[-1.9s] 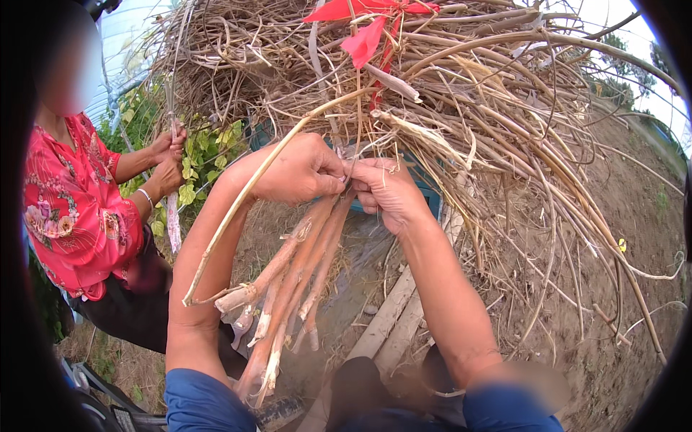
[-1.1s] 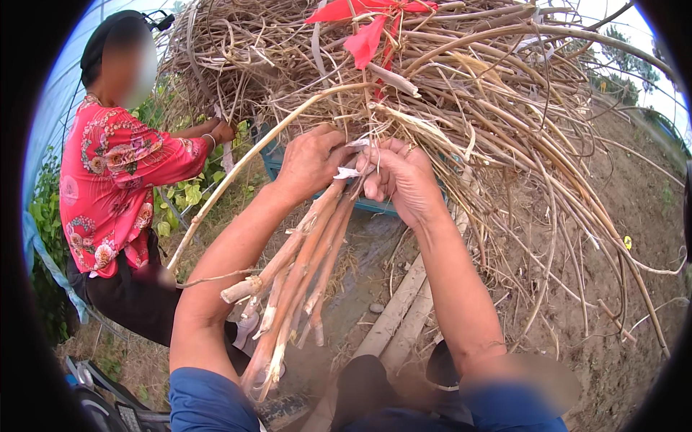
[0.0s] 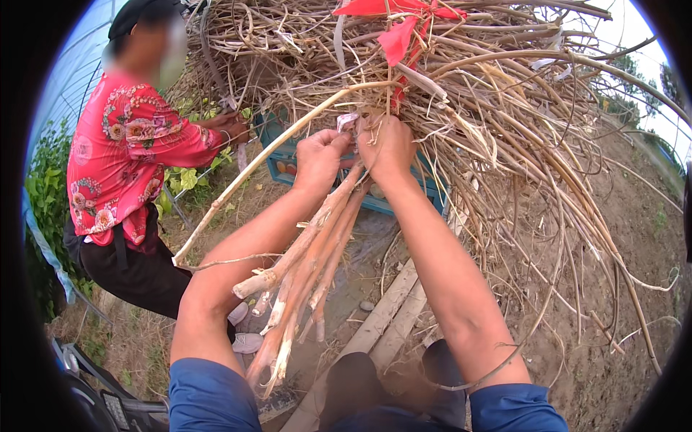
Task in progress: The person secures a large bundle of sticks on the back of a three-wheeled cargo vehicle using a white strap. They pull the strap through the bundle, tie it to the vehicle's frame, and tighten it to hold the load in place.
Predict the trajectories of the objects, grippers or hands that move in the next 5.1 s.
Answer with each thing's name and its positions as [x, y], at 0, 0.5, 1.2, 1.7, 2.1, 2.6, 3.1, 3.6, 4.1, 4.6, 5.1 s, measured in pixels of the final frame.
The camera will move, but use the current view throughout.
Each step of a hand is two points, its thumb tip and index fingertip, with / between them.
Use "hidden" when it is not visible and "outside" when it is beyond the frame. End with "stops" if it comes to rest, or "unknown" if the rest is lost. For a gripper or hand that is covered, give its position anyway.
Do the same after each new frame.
small bundle of reddish sticks: [316, 254] [316, 254] [316, 254] [316, 254] [316, 254] [316, 254] [316, 254] [316, 254] [316, 254] [303, 260] [314, 257]
white strap with knotted cloth end: [348, 122] [355, 122] [353, 117] [362, 113] [364, 116] [357, 115] [372, 137] [380, 147] [367, 141] [374, 129] [374, 129]
left hand: [347, 133]/[351, 139] [350, 131]/[355, 139] [347, 127]/[353, 135] [352, 128]/[358, 137] [348, 134]/[353, 141] [348, 132]/[353, 139] [357, 129]/[359, 135] [367, 136]/[364, 134] [351, 126]/[358, 131] [335, 221]/[331, 203] [331, 248]/[334, 216]
right hand: [364, 127]/[367, 128] [370, 132]/[375, 132] [354, 125]/[360, 122] [360, 123]/[375, 122] [353, 123]/[367, 120] [357, 130]/[371, 130] [373, 160]/[387, 164] [410, 200]/[420, 200] [411, 168]/[423, 183] [394, 179]/[408, 170] [408, 206]/[416, 193]

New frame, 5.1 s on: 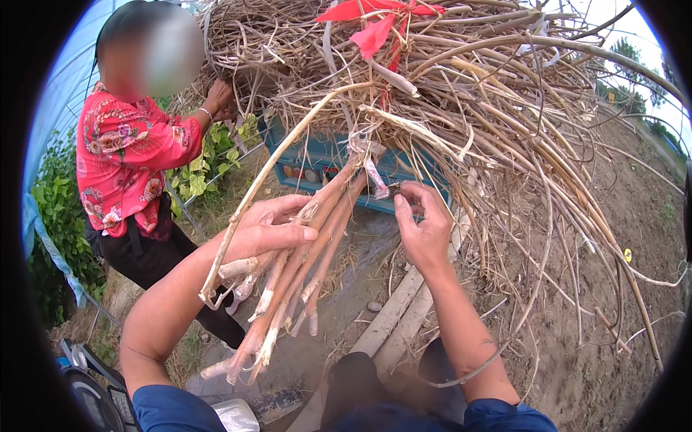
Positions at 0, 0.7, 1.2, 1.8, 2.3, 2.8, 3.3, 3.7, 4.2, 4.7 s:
small bundle of reddish sticks: [303, 246] [338, 244] [373, 254] [382, 289] stops
white woven strap: [209, 54] [209, 54] [209, 54] [209, 54] [209, 54] [209, 54] [209, 54] [209, 54] [209, 54] [238, 86]
pink-white patterned cloth strip: [238, 140] [238, 140] [238, 140] [238, 140] [238, 140] [238, 140] [238, 140] [238, 140] [238, 140] [214, 175]
left hand: [316, 235]/[324, 208] [336, 226]/[333, 197] [339, 216]/[339, 215] [190, 350]/[196, 348] [164, 353]/[165, 351] [137, 360]/[134, 361] [150, 383]/[148, 387] [159, 360]/[160, 363] [218, 142]/[210, 142] [252, 147]/[252, 161]
right hand: [398, 199]/[406, 186] [383, 165]/[381, 152] [317, 184]/[320, 186] [322, 198]/[331, 197] [316, 193]/[333, 198] [331, 195]/[343, 197] [326, 201]/[335, 202] [322, 202]/[329, 204] [330, 208]/[336, 206] [337, 211]/[344, 208]

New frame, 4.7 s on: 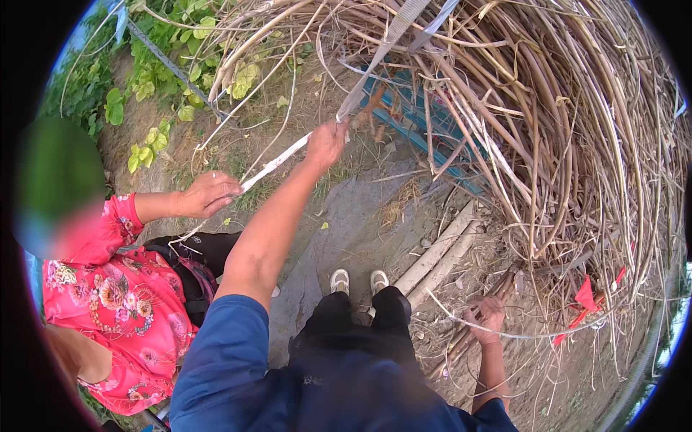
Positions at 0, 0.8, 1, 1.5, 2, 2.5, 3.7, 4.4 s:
white woven strap: [365, 78] [368, 39] [376, 43] [348, 48] [359, 9] [395, 33] [397, 87] [417, 45]
pink-white patterned cloth strip: [279, 162] [338, 156] [347, 155] [326, 157] [329, 167] [339, 166] [362, 115] [376, 47]
left hand: [347, 120]/[341, 135] [346, 103]/[349, 120] [351, 99]/[352, 116] [341, 93]/[339, 95] [356, 106]/[351, 126] [360, 130]/[358, 150] [354, 118]/[363, 118] [365, 46]/[370, 48]
right hand: [468, 309]/[474, 305] [462, 357]/[480, 353] [443, 370]/[466, 375] [409, 388]/[410, 383] [383, 351]/[391, 349] [355, 189]/[359, 187] [359, 121]/[352, 120] [370, 51]/[374, 52]

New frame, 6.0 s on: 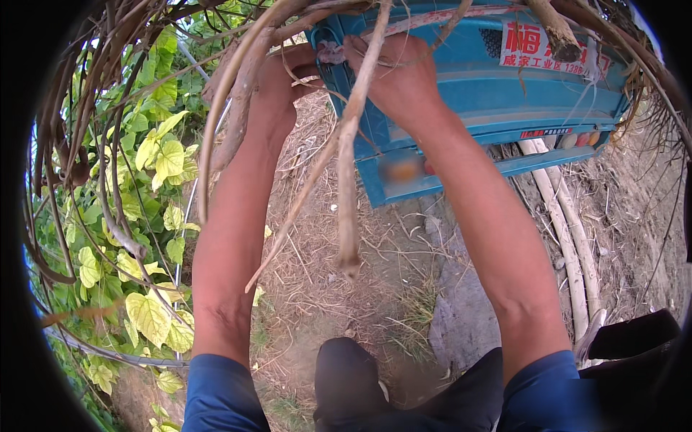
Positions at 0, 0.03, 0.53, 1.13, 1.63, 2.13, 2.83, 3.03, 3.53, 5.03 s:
white woven strap: [476, 11] [476, 10] [481, 15] [455, 20] [474, 20] [486, 2] [470, 6] [476, 6] outside hidden
pink-white patterned cloth strip: [333, 51] [333, 51] [339, 50] [339, 53] [347, 59] [360, 56] [342, 60] [358, 53] [337, 75] hidden
left hand: [305, 51]/[315, 48] [305, 51]/[316, 48] [346, 50]/[339, 13] [314, 54]/[323, 55] [323, 61]/[317, 67] [308, 79]/[305, 86] [285, 71]/[296, 78] [314, 83]/[306, 97] [300, 139]/[300, 151] [300, 149]/[304, 168]
right hand: [346, 45]/[358, 52] [346, 45]/[359, 53] [342, 45]/[356, 65] [346, 45]/[350, 67] [351, 48]/[352, 61] [502, 9]/[466, 33] [454, 17]/[408, 47] [458, 13]/[418, 41] [400, 25]/[376, 42] unknown

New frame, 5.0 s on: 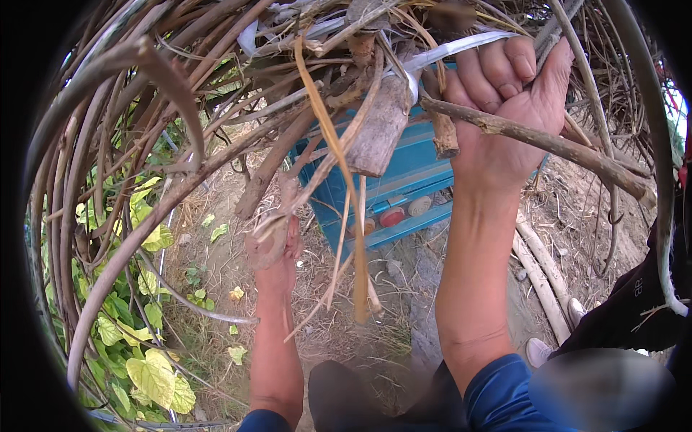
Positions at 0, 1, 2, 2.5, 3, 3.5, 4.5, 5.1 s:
pink-white patterned cloth strip: hidden [361, 313] [600, 363] [631, 381] hidden [651, 323] [662, 338] hidden
left hand: [283, 224]/[288, 239] [339, 280]/[345, 293] [623, 323]/[621, 296] [647, 353]/[660, 339] unknown

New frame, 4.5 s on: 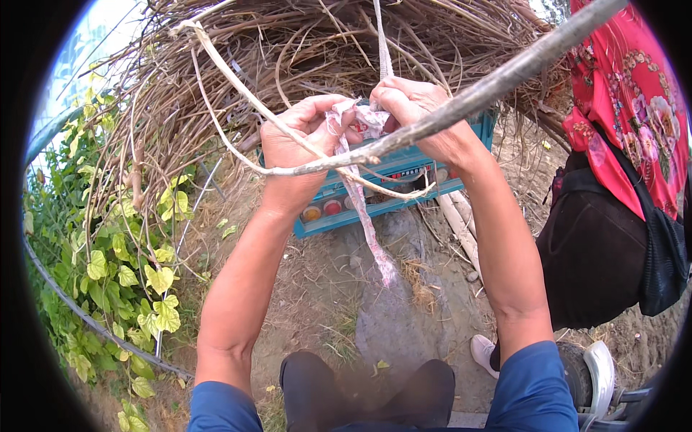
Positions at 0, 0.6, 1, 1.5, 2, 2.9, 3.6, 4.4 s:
white woven strap: [384, 54] [389, 46] [409, 46] [383, 51] [363, 60] [361, 66] [356, 64] [349, 81]
pink-white patterned cloth strip: [357, 194] [346, 198] [367, 199] [348, 214] [366, 178] [369, 175] [369, 183] [367, 234]
left hand: [357, 114]/[354, 104] [343, 112]/[356, 104] [367, 128]/[375, 112] [350, 126]/[355, 111] [336, 108]/[331, 99] [338, 121]/[338, 115] [332, 129]/[336, 121] [361, 184]/[371, 196]
right hand: [382, 94]/[380, 110] [365, 90]/[361, 103] [390, 78]/[376, 82] [360, 107]/[352, 99] [347, 117]/[343, 108] [352, 121]/[347, 115] [352, 124]/[358, 121] [355, 118]/[353, 125]

